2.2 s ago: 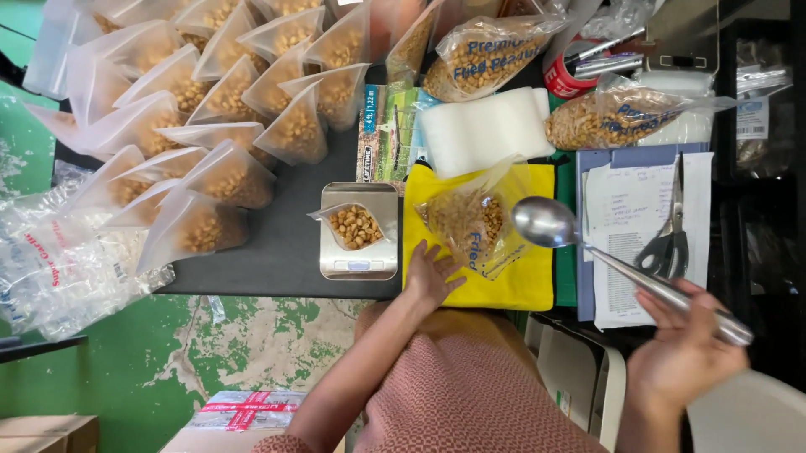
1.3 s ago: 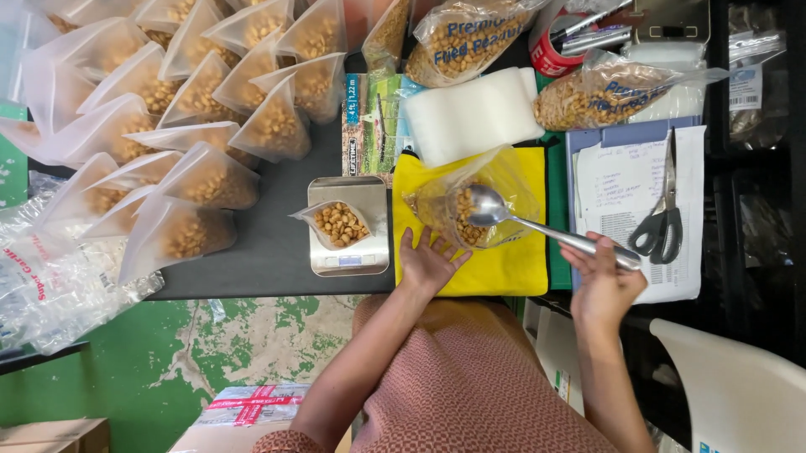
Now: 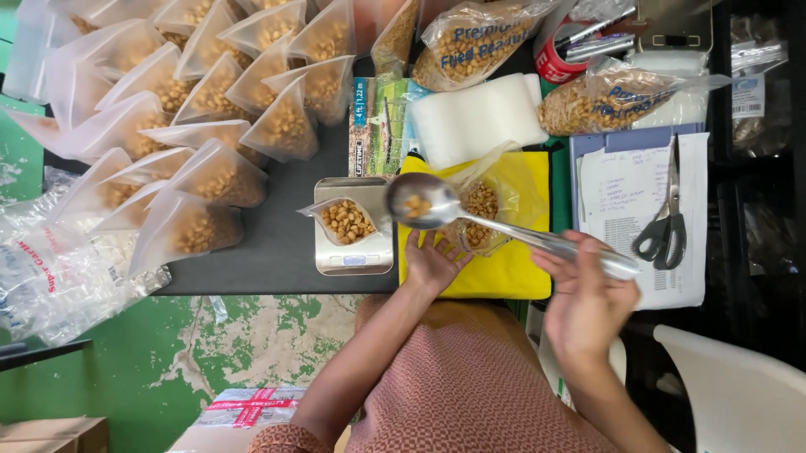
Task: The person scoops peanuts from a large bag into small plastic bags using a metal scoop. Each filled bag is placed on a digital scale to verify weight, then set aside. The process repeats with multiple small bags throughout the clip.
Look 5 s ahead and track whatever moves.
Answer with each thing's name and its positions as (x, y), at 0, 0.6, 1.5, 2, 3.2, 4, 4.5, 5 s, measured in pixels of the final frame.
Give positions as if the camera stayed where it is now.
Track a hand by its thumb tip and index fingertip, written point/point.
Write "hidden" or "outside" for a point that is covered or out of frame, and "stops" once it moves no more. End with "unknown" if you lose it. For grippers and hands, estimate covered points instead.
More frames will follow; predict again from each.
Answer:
long metal spoon: (497, 226) (458, 233) (549, 228) (522, 256) (575, 253) (629, 223) (608, 237) (460, 272)
small frosted pouch of peanuts: (344, 220) (344, 220) (344, 220) (357, 215) (334, 221) (341, 219) (341, 219) (389, 231)
left hand: (414, 221)/(433, 227) (411, 220)/(429, 225) (354, 271)/(345, 264) (385, 228)/(324, 206) (373, 226)/(300, 215) (318, 276)/(265, 268) (377, 249)/(295, 227) (395, 228)/(349, 204)
right hand: (592, 245)/(585, 246) (542, 288)/(526, 275) (582, 274)/(578, 267) (612, 311)/(599, 290) (630, 327)/(627, 307) (688, 291)/(683, 280) (691, 286)/(676, 275) (503, 311)/(499, 294)

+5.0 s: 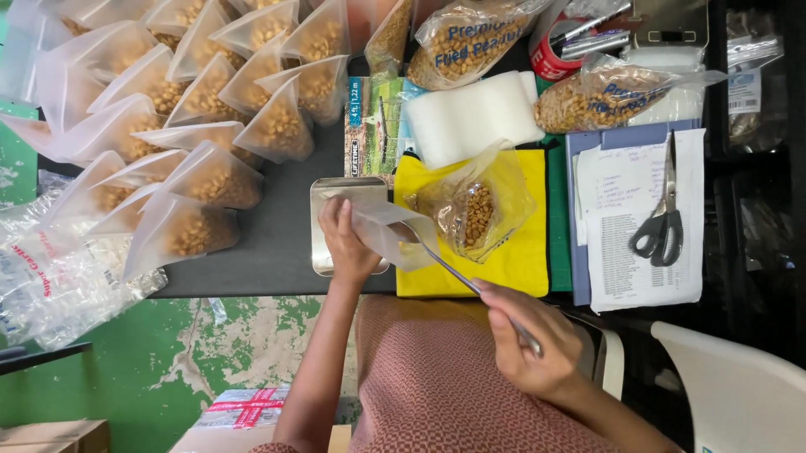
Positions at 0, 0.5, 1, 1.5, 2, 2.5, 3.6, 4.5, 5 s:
long metal spoon: (453, 272) (484, 243) (493, 240) (522, 232) (562, 253) (544, 231) (547, 229) (400, 238) (584, 229)
small frosted pouch of peanuts: (384, 230) (386, 223) (401, 218) (401, 214) (333, 212) stops
left hand: (391, 227)/(343, 204) (390, 233)/(350, 194) (402, 240)/(369, 185) (404, 248)/(360, 191) (376, 222)/(288, 207) (311, 284)/(303, 273) (291, 272)/(284, 262) (277, 290)/(273, 279) (280, 280)/(276, 271)
right hand: (497, 310)/(493, 293) (561, 253)/(545, 250) (563, 251)/(549, 248) (614, 266)/(602, 260) (612, 320)/(611, 297) (604, 259)/(597, 247) (618, 245)/(610, 245) (463, 294)/(459, 274) (652, 261)/(642, 257)

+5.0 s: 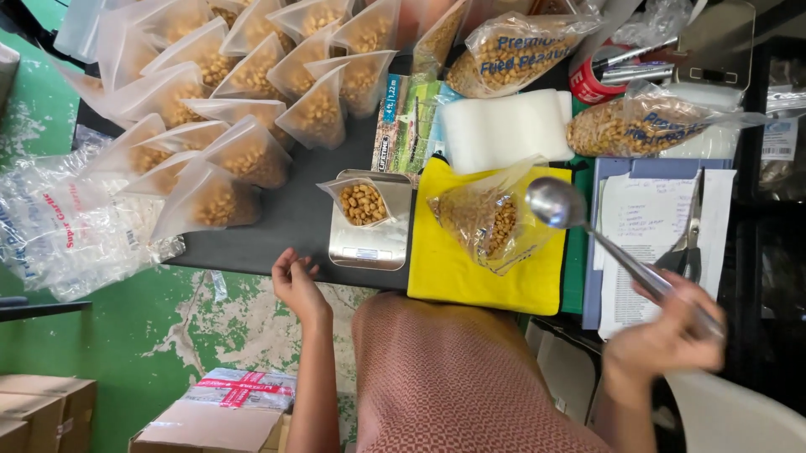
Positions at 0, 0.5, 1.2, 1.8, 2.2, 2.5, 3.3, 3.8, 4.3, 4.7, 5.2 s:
long metal spoon: (611, 248) (555, 244) (621, 255) (467, 212) (445, 211) (476, 195) (667, 256) (485, 271) (512, 259) (580, 258) (607, 278)
small frosted pouch of peanuts: (360, 201) (360, 201) (360, 201) (360, 201) (360, 201) (360, 201) (360, 201) (407, 224) (402, 213) (380, 199) (362, 201)
left hand: (295, 262)/(292, 252) (304, 260)/(298, 249) (300, 254)/(298, 244) (299, 266)/(291, 255) (294, 272)/(285, 262) (294, 270)/(286, 260) (387, 239)/(305, 196) (402, 217)/(368, 194) (414, 225)/(376, 185) (404, 221)/(349, 184) (382, 233)/(302, 209)
right hand: (679, 287)/(667, 282) (624, 258)/(616, 258) (704, 290)/(692, 288) (564, 234)/(547, 233) (527, 229)/(513, 225) (570, 210)/(557, 210) (758, 322)/(735, 306) (530, 312)/(526, 294) (587, 297)/(571, 283) (674, 311)/(666, 304) (646, 358)/(647, 338)

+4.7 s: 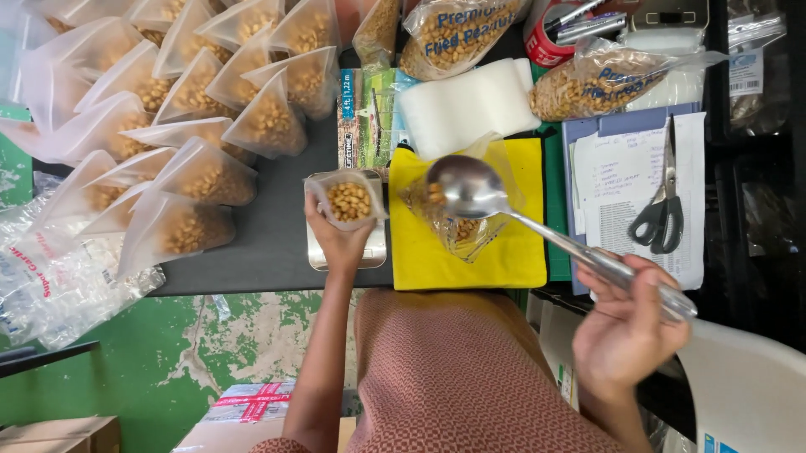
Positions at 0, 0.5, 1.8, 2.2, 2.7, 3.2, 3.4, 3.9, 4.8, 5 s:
long metal spoon: (544, 232) (573, 248) (512, 239) (434, 250) (418, 271) (428, 267) (428, 275) (452, 232) (572, 234) (569, 241)
small frosted pouch of peanuts: (346, 200) (326, 206) (331, 206) (370, 229) (360, 225) (364, 225) (365, 228) (382, 227) (322, 207) (324, 206)
left hand: (376, 218)/(313, 190) (352, 234)/(266, 223) (370, 217)/(290, 192) (361, 213)/(323, 198) (360, 215)/(318, 199) (375, 219)/(322, 197) (377, 223)/(324, 199) (378, 233)/(347, 184) (357, 217)/(286, 201) (352, 227)/(269, 213)
right hand: (641, 272)/(632, 266) (618, 324)/(619, 303) (615, 302)/(607, 283) (485, 281)/(478, 266) (462, 327)/(455, 309) (472, 312)/(468, 292) (472, 322)/(468, 304) (516, 227)/(501, 231) (642, 286)/(633, 272) (615, 313)/(616, 292)

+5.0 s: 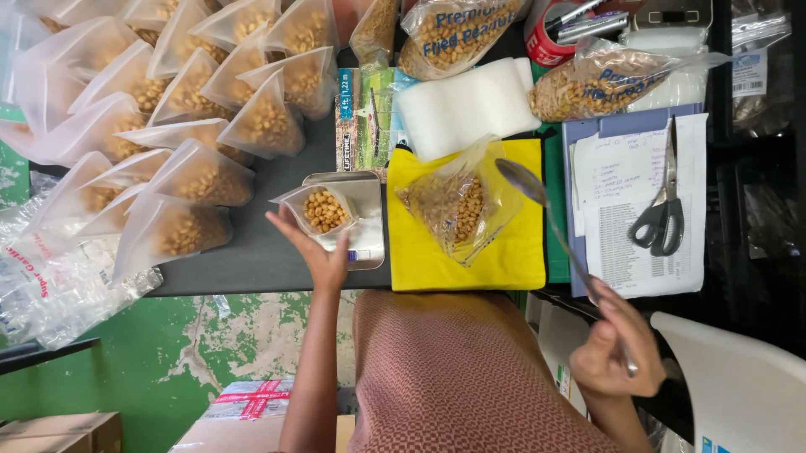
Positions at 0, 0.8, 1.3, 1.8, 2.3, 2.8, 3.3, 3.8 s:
long metal spoon: (567, 248) (574, 224) (527, 208) (514, 210) stops
small frosted pouch of peanuts: (321, 209) (321, 209) (332, 213) (436, 257) (446, 282) stops
left hand: (350, 230)/(267, 216) (271, 260)/(220, 253) (348, 237)/(308, 177) (457, 287)/(438, 243) (456, 292)/(451, 278) (435, 274)/(446, 269) (435, 274)/(434, 280) (440, 277)/(444, 277)
right hand: (611, 321)/(613, 300) (616, 280)/(605, 268) (537, 248)/(542, 252) (491, 288)/(504, 247) (467, 293)/(471, 278) (468, 278)/(468, 274) (463, 276)/(457, 278) (450, 282)/(443, 272)

